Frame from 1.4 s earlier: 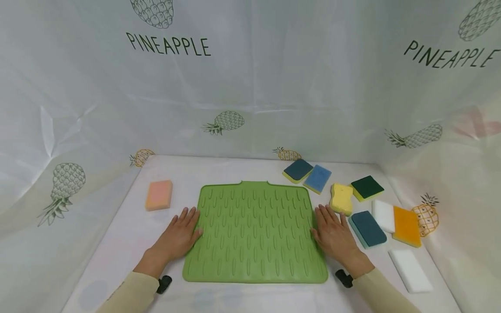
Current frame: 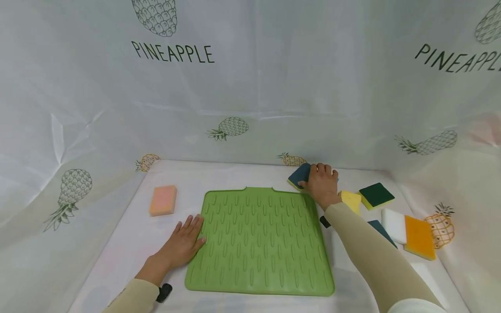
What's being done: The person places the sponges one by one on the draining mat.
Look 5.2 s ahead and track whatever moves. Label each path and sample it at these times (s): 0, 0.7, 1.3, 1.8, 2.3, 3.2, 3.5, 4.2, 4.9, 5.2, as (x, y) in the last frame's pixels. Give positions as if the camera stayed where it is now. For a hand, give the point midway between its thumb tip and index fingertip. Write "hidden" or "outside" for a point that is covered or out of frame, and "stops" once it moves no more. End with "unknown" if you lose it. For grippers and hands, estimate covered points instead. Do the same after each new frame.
dark blue and yellow sponge: (300, 176) (295, 174) (282, 175) (258, 185) (226, 198) (215, 203) stops
right hand: (310, 177) (302, 175) (288, 176) (263, 187) (230, 199) (216, 203) (217, 203) (217, 202) (248, 190) (282, 183)

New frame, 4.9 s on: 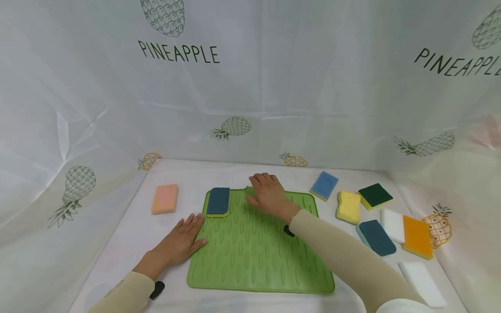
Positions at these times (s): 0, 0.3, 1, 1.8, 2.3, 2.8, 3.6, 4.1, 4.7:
light blue and yellow sponge: (324, 185) (324, 185) (323, 184) (324, 182) (322, 182) (312, 180) (278, 189) (251, 198) (242, 202)
right hand: (249, 189) (284, 183) (336, 188) (334, 187) (332, 186) (321, 185) (285, 190) (256, 199) (245, 203)

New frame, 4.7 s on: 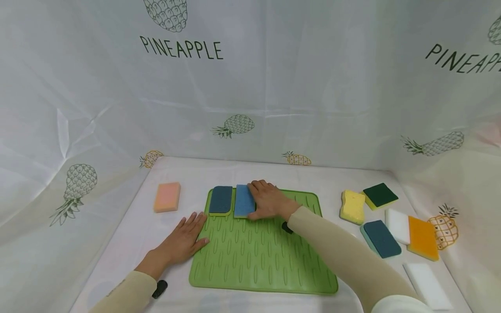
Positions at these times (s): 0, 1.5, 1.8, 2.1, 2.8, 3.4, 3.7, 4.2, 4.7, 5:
right hand: (248, 202) (246, 203) (250, 198) (271, 194) (341, 193) (362, 209) (363, 209) (366, 209) (363, 212) (359, 206)

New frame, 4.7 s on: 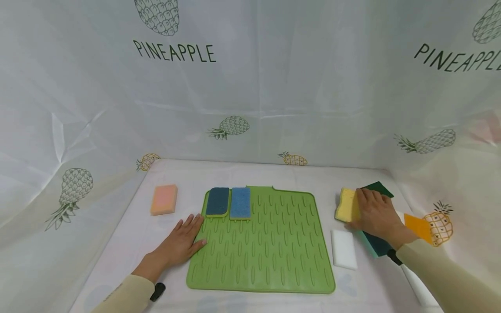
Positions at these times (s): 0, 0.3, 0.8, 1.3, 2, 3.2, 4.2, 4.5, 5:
yellow contoured sponge: (348, 204) (343, 200) (329, 193) (306, 190) (275, 195) (263, 200) stops
right hand: (358, 211) (354, 205) (338, 196) (313, 193) (280, 197) (266, 202) (265, 202) (265, 203) (271, 191)

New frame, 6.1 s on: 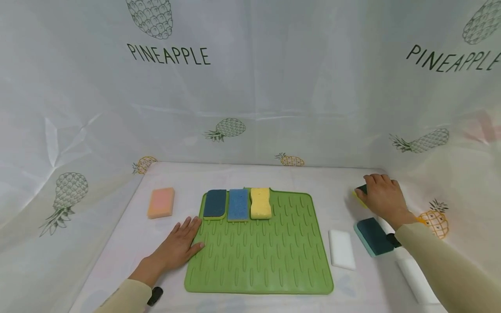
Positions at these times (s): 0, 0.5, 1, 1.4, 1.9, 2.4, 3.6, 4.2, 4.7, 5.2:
dark green and yellow sponge: (362, 192) (369, 192) (369, 192) (369, 190) (369, 190) (364, 189) (320, 185) (293, 196) (284, 201) (283, 202)
right hand: (367, 188) (381, 196) (382, 197) (384, 200) (383, 202) (376, 202) (329, 188) (299, 198) (289, 203) (288, 203)

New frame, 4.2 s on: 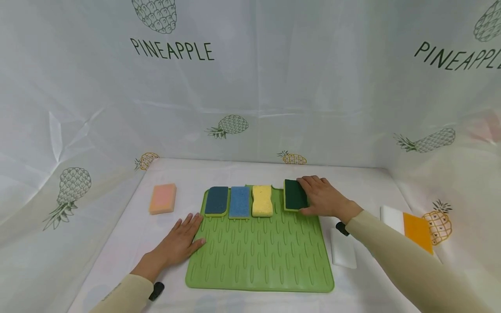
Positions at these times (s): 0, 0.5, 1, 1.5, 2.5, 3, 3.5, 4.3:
dark green and yellow sponge: (295, 195) (286, 200) stops
right hand: (302, 196) (291, 201) (290, 202) (289, 202) (293, 196) (326, 198) (348, 230) (352, 247)

